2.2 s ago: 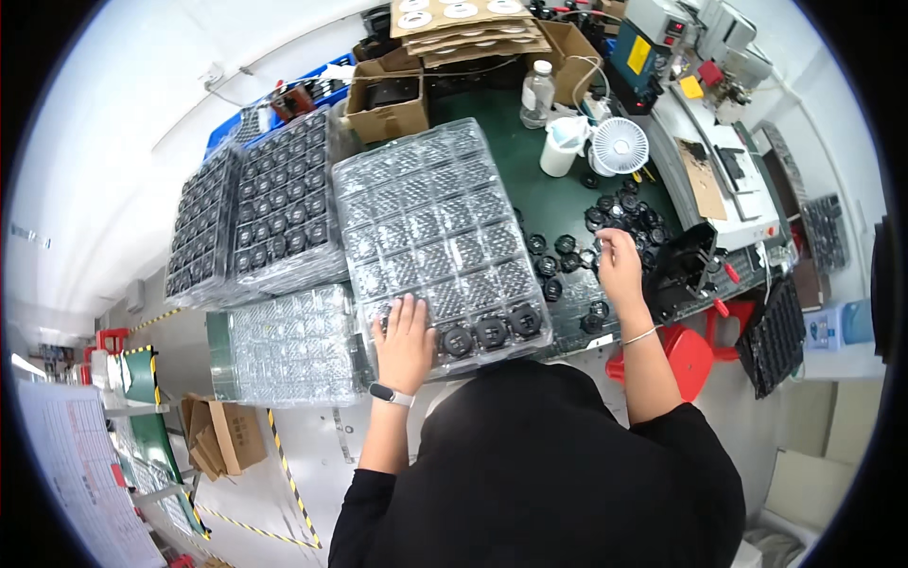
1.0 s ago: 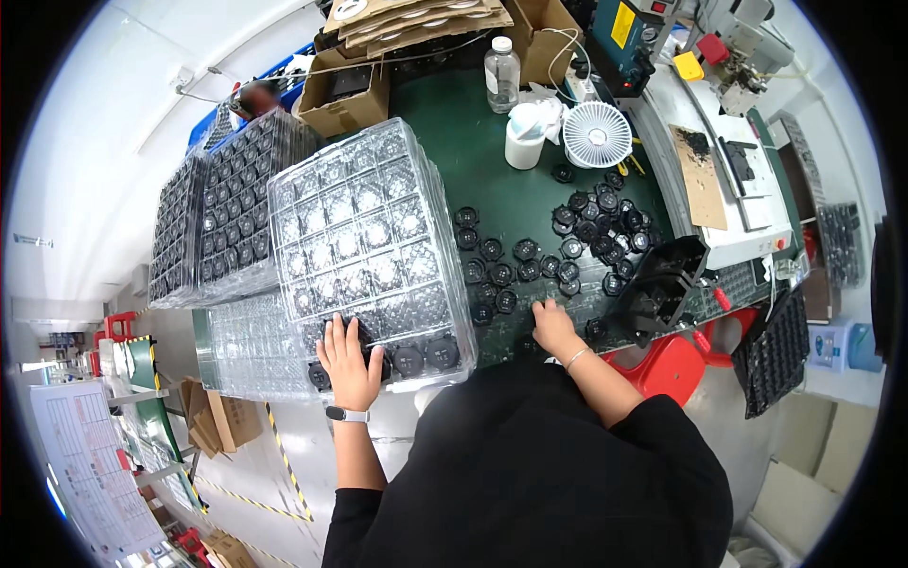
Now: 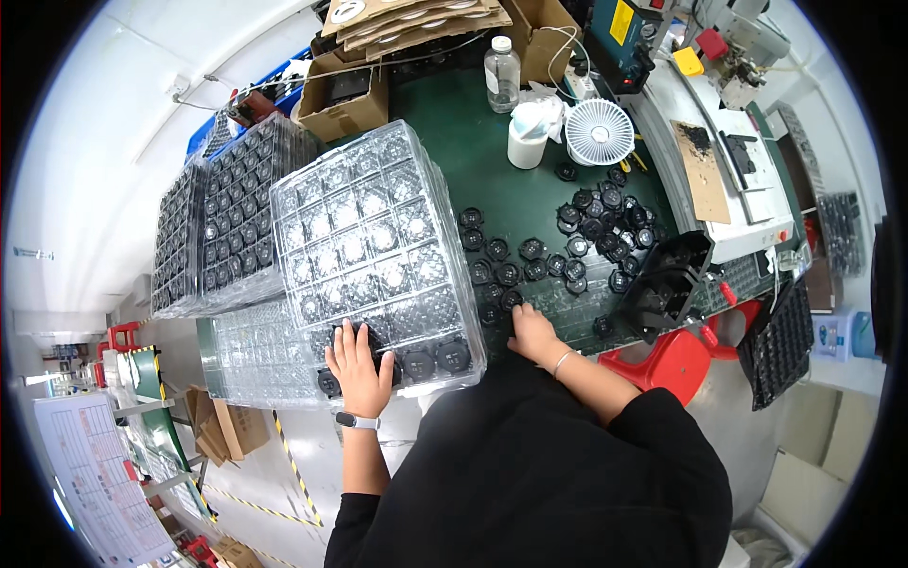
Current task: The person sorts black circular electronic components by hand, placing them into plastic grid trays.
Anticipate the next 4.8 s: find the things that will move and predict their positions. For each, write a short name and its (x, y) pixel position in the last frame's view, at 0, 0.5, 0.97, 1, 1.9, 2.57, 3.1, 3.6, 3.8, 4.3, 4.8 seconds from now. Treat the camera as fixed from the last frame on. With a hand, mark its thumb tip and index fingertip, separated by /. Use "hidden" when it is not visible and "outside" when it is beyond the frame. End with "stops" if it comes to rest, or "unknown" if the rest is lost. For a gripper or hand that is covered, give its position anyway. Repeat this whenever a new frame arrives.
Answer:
stack of black round components: (514, 321) (497, 302) (494, 315) (496, 305) (506, 303) (525, 279) (535, 263) (472, 365) (436, 368) (441, 315) (419, 321)
right hand: (512, 340)/(519, 314) (501, 317)/(491, 296) (502, 328)/(496, 306) (502, 324)/(496, 298) (515, 313)/(501, 310) (524, 292)/(531, 267) (538, 277)/(540, 253) (442, 407)/(436, 358) (423, 398)/(404, 351) (441, 335)/(418, 299) (422, 337)/(401, 310)

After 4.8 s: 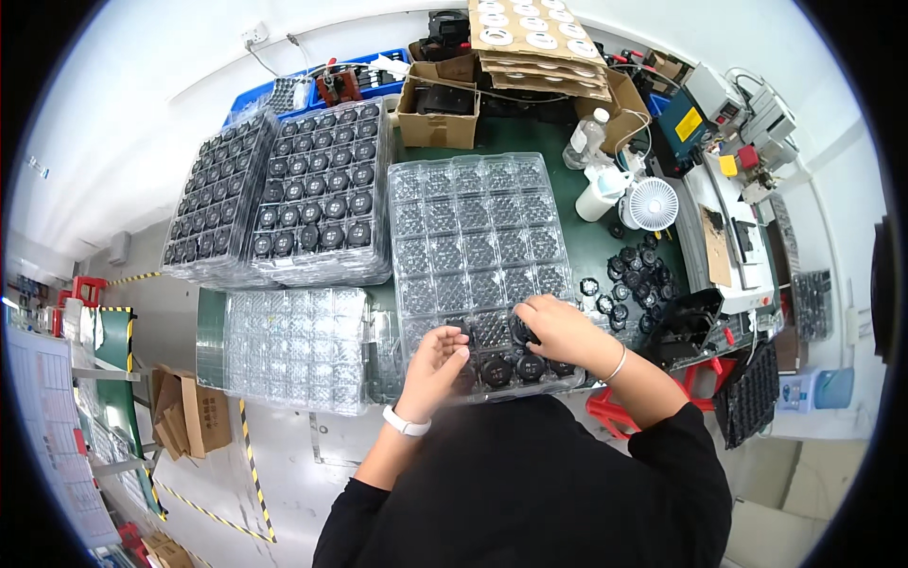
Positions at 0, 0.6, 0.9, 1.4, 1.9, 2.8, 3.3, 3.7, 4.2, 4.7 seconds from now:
stack of black round components: (524, 329) (454, 338) (412, 322) hidden hidden hidden hidden hidden hidden hidden
stack of black round components: hidden hidden hidden hidden (573, 373) (610, 314) (599, 312) (581, 286) (552, 278) (560, 282)
left hand: (462, 351)/(459, 331) (403, 354)/(403, 337) (376, 351)/(378, 338) (398, 352)/(395, 338) (453, 361)/(449, 343) (507, 377)/(501, 361) (508, 370)/(501, 354) (503, 375)/(498, 359) stops
right hand: (534, 342)/(523, 315) (459, 358)/(451, 324) (411, 343)/(406, 304) (430, 312)/(427, 256) (568, 388)/(579, 364) (608, 302)/(617, 312) (594, 319)/(596, 301) (584, 296)/(576, 281) (556, 293)/(553, 274) (570, 289)/(558, 281)

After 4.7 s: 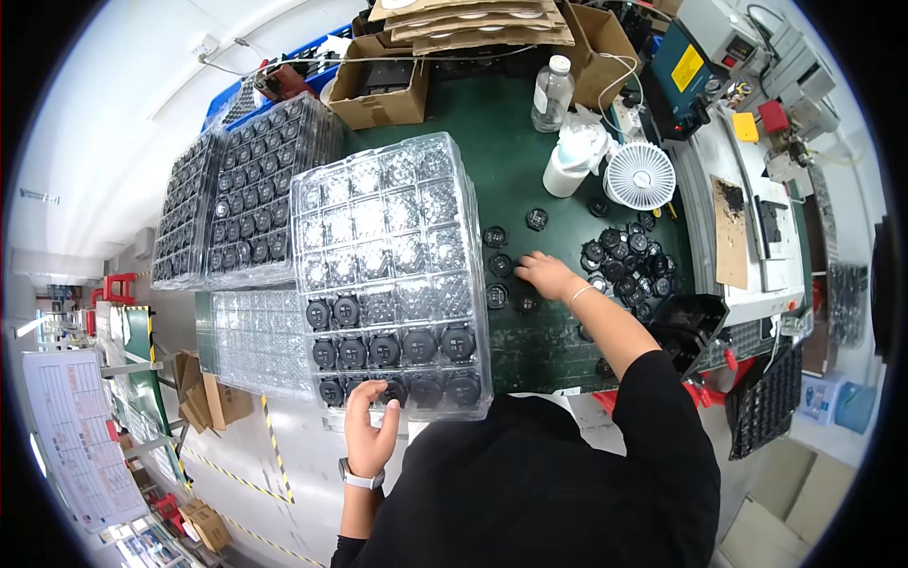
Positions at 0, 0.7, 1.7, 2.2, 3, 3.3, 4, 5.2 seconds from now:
stack of black round components: (522, 271) (535, 215) (374, 348) (381, 306) (446, 274) (443, 245) (377, 257) hidden
left hand: (391, 403)/(383, 386) (386, 413)/(376, 398) (382, 360)/(372, 340) (331, 349)/(335, 332) (331, 358)/(337, 348) (325, 372)/(331, 362) (344, 380)/(348, 368) (362, 414)/(363, 404)
right hand: (535, 280)/(520, 271) (530, 221)/(540, 207) (371, 371)/(347, 339) (391, 321)/(369, 287) (438, 295)/(432, 258) (439, 269)/(438, 230) (365, 257)/(365, 225) (497, 271)/(501, 250)

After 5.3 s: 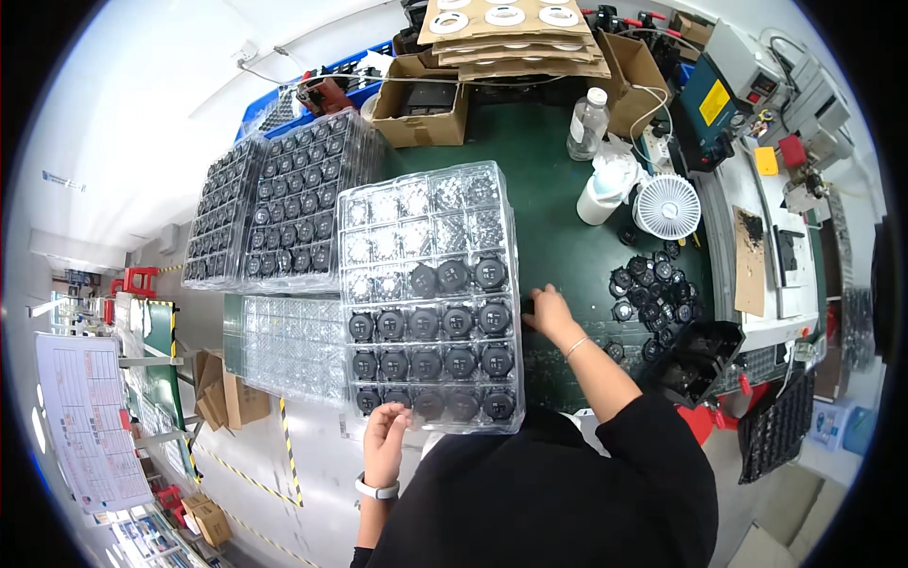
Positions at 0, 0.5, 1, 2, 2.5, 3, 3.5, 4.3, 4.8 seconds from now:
stack of black round components: (529, 307) (540, 313) (534, 308) (569, 294) (579, 303) (636, 351) (617, 363) (386, 319) (394, 269)
left hand: (399, 418)/(402, 408) (386, 409)/(387, 398) unknown
right hand: (529, 318)/(533, 295) (553, 320)/(539, 300) (538, 320)/(531, 303) (564, 306)/(570, 276) (580, 312)/(576, 294) (630, 358)/(638, 340) (605, 369)/(620, 347) (379, 332)/(385, 301) (387, 264)/(398, 249)

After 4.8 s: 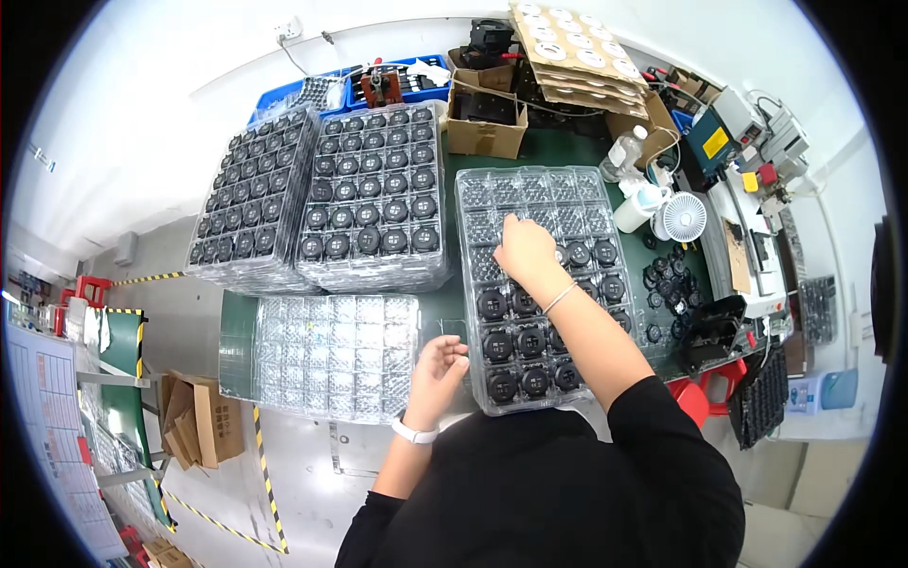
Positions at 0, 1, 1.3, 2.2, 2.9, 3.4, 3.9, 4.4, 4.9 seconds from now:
stack of black round components: (508, 253) (496, 219) (541, 215) hidden hidden hidden hidden hidden hidden
left hand: (462, 360)/(457, 338) (440, 349)/(440, 336) (463, 341)/(457, 329) (539, 278)/(541, 258) (535, 235)/(533, 215) (540, 291)/(542, 272) (553, 348)/(554, 326) (544, 372)/(544, 352) (542, 376)/(541, 359)
right hand: (501, 247)/(514, 233) (486, 203)/(510, 194) (523, 195)/(548, 183) (571, 267)/(581, 252) (589, 254)/(585, 244) (672, 268)/(690, 269) (665, 268)/(679, 270) (661, 264)/(677, 264) (664, 267)/(669, 275)

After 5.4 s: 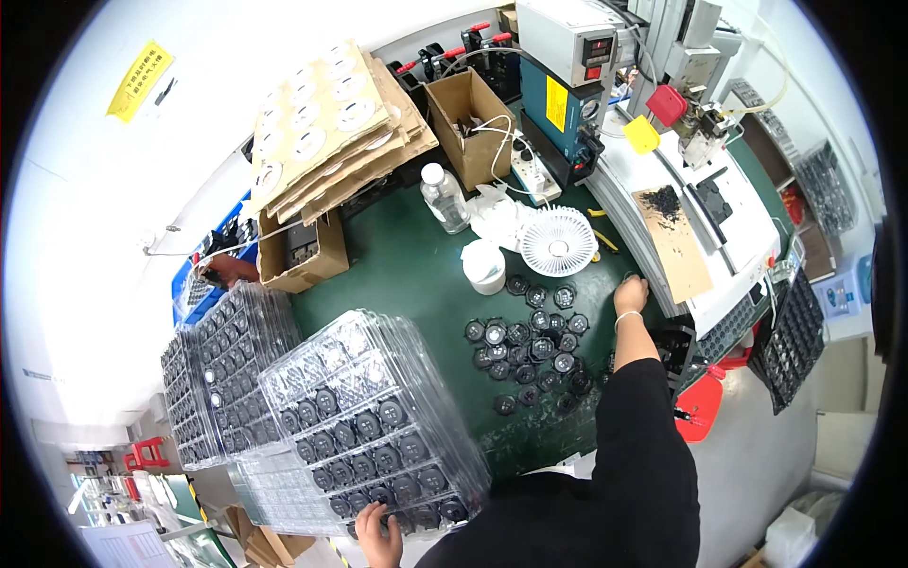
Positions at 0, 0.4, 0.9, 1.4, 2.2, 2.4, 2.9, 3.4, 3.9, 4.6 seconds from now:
small thin wire ring: (633, 277) (628, 241) (577, 197) outside hidden hidden hidden hidden hidden hidden
black round component: (566, 405) (566, 405) (566, 405) (566, 405) (566, 405) (562, 406) (553, 406) (533, 404) (505, 400) (492, 396)
left hand: (393, 520)/(385, 509) (391, 512)/(383, 500) (391, 503)/(385, 495) (396, 501)/(387, 494) (413, 523)/(410, 514) (413, 531)/(409, 524) (402, 532)/(398, 525) (403, 535)/(397, 528) (406, 542)/(400, 534) (402, 547)/(394, 539)
right hand: (626, 281)/(628, 280) (624, 250)/(626, 250) (589, 221)/(584, 220) (583, 4)/(578, 3) (570, 400)/(580, 392) (557, 410)/(567, 392) (553, 413)/(558, 390) (543, 408)/(534, 388) (513, 404)/(508, 382) (499, 405)/(493, 382)

